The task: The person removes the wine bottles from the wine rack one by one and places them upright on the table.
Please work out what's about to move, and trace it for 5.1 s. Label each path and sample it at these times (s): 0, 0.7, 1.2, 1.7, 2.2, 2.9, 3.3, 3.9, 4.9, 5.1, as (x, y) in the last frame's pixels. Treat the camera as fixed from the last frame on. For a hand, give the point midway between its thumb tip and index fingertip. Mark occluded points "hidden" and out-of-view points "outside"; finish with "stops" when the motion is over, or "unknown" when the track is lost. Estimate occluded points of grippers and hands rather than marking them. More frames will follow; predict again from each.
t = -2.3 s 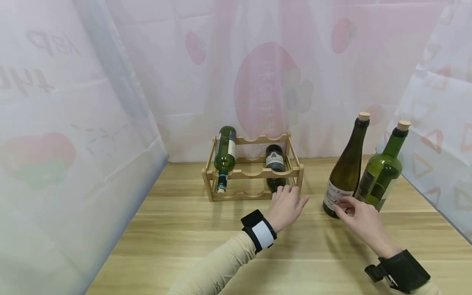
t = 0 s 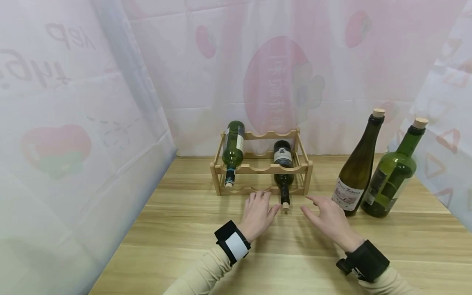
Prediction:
left hand: (269, 198) (259, 199) (252, 199) (247, 200) (241, 200) (234, 199) (229, 198) (224, 196) (227, 177) (227, 175)
right hand: (297, 201) (292, 199) (290, 198) (289, 198) (286, 197) (283, 195) (282, 192) (282, 187) stops

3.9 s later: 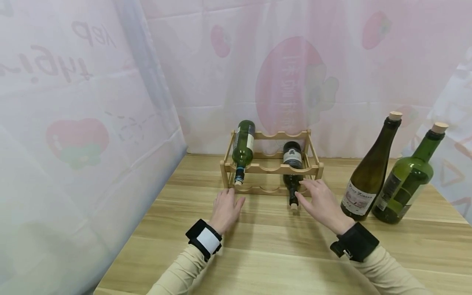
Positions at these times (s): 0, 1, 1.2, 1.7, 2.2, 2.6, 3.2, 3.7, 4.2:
green wine bottle with cream label and black-teal neck foil: (243, 147) (244, 147) (244, 147) (244, 147) (244, 147) (243, 146) (244, 146) (248, 146) (254, 148)
left hand: (233, 194) (236, 175) (237, 173) (238, 172) (239, 172) (239, 171) (240, 172) (243, 173) (251, 180)
right hand: (291, 187) (294, 189) (294, 189) (292, 190) (273, 180) (259, 167) (255, 157) (251, 152) (253, 151)

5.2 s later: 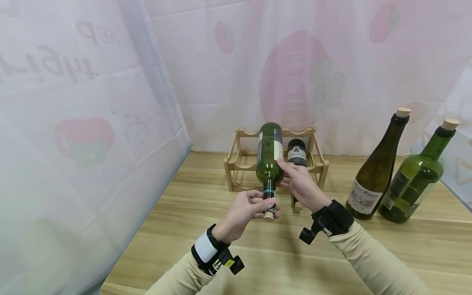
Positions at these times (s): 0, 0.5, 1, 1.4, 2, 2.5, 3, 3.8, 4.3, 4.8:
green wine bottle with cream label and black-teal neck foil: (270, 160) (274, 167) (276, 171) (277, 174) (278, 174) (282, 173) (283, 172) (286, 177) stops
left hand: (268, 198) (273, 210) (275, 216) (277, 220) (278, 222) (277, 219) (275, 218) (268, 211) (260, 206) (252, 196)
right hand: (270, 162) (273, 170) (275, 173) (277, 177) (278, 178) (286, 170) (286, 169) (279, 174) (280, 177) (282, 179)

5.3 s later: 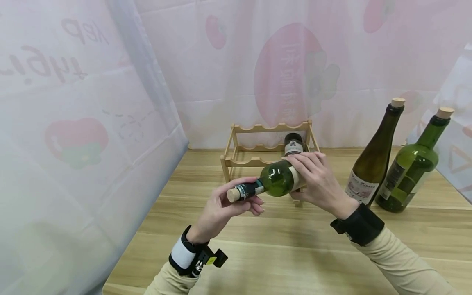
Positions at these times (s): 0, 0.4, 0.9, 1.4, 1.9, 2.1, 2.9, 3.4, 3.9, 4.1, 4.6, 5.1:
green wine bottle with cream label and black-teal neck foil: (282, 177) (280, 179) (281, 183) (287, 185) (290, 187) (292, 187) (298, 189) (303, 189) (308, 192) (310, 192) (313, 192) (317, 193)
left hand: (248, 192) (245, 182) (245, 176) (251, 177) (255, 177) (257, 176) (264, 176) (270, 176) (276, 177) (277, 178) (281, 178) (286, 178)
right hand: (282, 176) (281, 178) (282, 185) (287, 189) (291, 191) (293, 192) (298, 194) (302, 195) (305, 197) (306, 197) (310, 197) (314, 198)

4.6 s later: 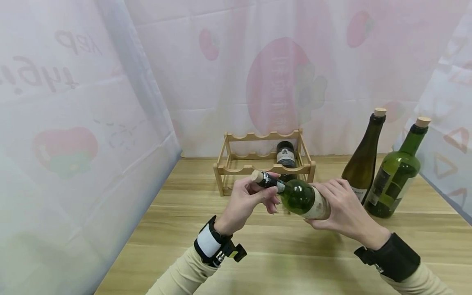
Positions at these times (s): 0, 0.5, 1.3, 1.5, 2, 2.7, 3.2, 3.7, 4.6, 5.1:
green wine bottle with cream label and black-teal neck foil: (303, 198) (307, 199) (312, 200) (313, 201) (317, 201) (323, 201) (327, 202) (332, 203) (340, 204) (345, 205)
left hand: (272, 184) (277, 185) (282, 185) (284, 185) (288, 186) (293, 185) (297, 185) (304, 186) (312, 185) (316, 185)
right hand: (301, 203) (305, 204) (309, 205) (311, 206) (314, 207) (318, 206) (322, 206) (328, 206) (334, 207) (339, 207)

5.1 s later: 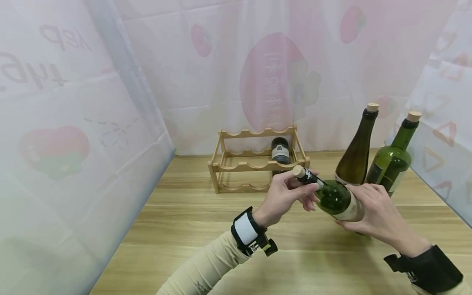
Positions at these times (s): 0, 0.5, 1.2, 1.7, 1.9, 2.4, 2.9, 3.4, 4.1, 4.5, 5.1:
green wine bottle with cream label and black-teal neck foil: (339, 200) (341, 199) (347, 200) (351, 200) (353, 200) (357, 201) (360, 200) (364, 199) (367, 199) (369, 199) (372, 197)
left hand: (311, 182) (314, 181) (321, 182) (325, 182) (327, 183) (330, 182) (334, 181) (339, 181) (344, 180) (346, 179) (353, 180)
right hand: (334, 202) (335, 203) (340, 205) (345, 205) (344, 205) (349, 205) (354, 206) (357, 205) (360, 205) stops

